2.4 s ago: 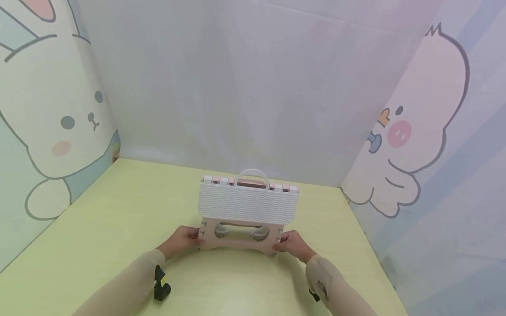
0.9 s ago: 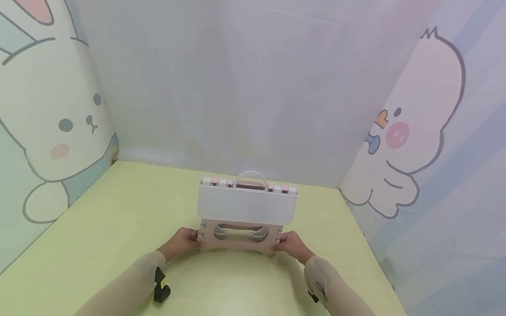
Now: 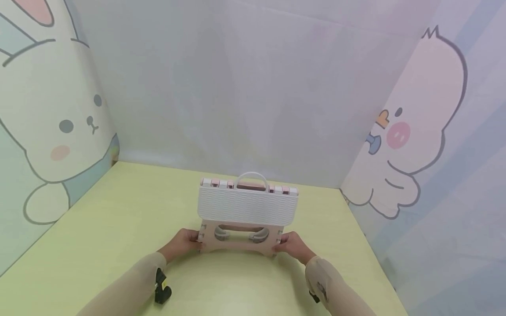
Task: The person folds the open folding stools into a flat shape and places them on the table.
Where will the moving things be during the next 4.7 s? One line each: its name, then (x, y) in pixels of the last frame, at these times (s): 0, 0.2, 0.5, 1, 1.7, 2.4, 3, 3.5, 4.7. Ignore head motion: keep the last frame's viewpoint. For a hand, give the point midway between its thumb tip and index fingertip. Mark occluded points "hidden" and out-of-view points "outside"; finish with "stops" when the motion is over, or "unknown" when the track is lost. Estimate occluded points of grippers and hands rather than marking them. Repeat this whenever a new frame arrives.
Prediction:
right hand: (272, 252) (272, 251) (273, 251) (273, 251) (272, 250) (273, 251) (273, 251) (281, 245) (274, 245)

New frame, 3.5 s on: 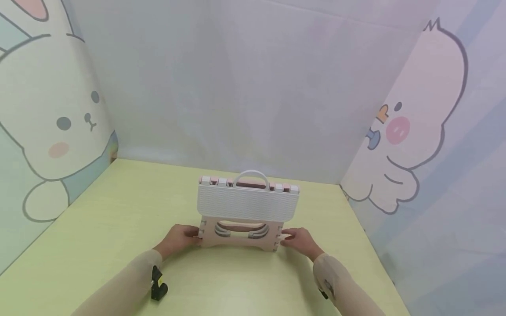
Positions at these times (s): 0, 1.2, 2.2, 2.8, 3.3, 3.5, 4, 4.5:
left hand: (200, 240) (200, 235) (200, 235) (200, 236) (199, 237) (199, 237) (204, 229) (203, 231)
right hand: (281, 241) (273, 241) (274, 241) (274, 241) (274, 241) (274, 242) (272, 234) (271, 236)

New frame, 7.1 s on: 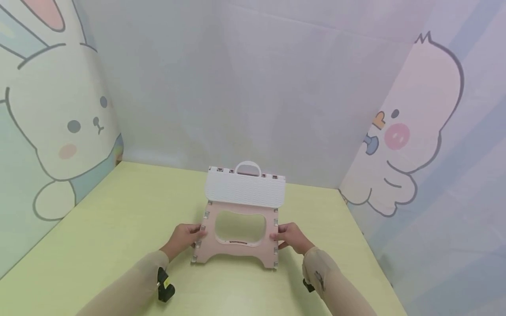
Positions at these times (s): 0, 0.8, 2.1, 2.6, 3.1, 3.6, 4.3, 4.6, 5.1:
pink and white folding stool: (241, 216) (240, 215) (238, 219) (239, 221) (238, 222) (238, 224) (238, 226) stops
left hand: (204, 234) (204, 235) (203, 238) (202, 239) (202, 240) (201, 241) (200, 243) (200, 245) (200, 248)
right hand: (270, 239) (268, 236) (267, 240) (267, 241) (266, 242) (267, 243) (266, 244) (266, 246) (267, 249)

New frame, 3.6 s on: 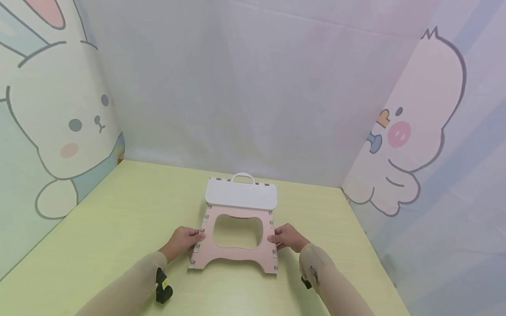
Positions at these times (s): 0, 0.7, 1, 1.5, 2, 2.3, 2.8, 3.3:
pink and white folding stool: (239, 223) (239, 225) (239, 226) (238, 229) (238, 231) stops
left hand: (202, 240) (201, 242) (201, 244) (201, 247) (200, 250) stops

